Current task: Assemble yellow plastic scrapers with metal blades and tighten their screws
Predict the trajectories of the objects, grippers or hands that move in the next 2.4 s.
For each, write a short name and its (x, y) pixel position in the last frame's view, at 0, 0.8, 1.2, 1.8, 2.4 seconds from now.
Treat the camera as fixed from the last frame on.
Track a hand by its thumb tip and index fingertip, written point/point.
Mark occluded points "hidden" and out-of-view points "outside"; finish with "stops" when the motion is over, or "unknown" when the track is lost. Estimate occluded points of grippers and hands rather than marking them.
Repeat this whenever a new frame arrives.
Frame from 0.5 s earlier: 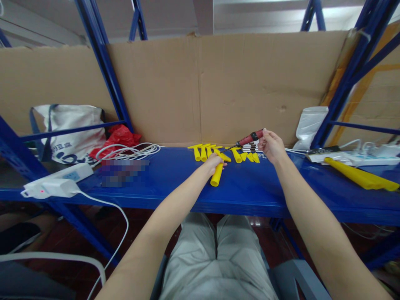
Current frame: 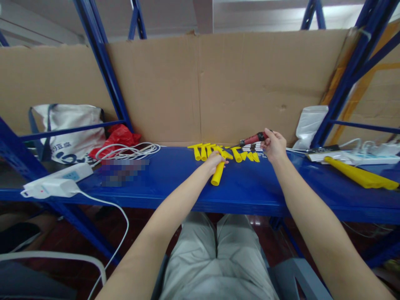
red and black electric screwdriver: (252, 139) (243, 151) (236, 162) stops
left hand: (226, 161)/(223, 151) (222, 157)/(217, 144) (223, 158)/(223, 143) (222, 159)/(226, 150) (221, 160)/(225, 154)
right hand: (263, 126)/(269, 134) (249, 144)/(253, 146) (239, 158)/(242, 161) (238, 162)/(244, 165) (263, 152)/(261, 153)

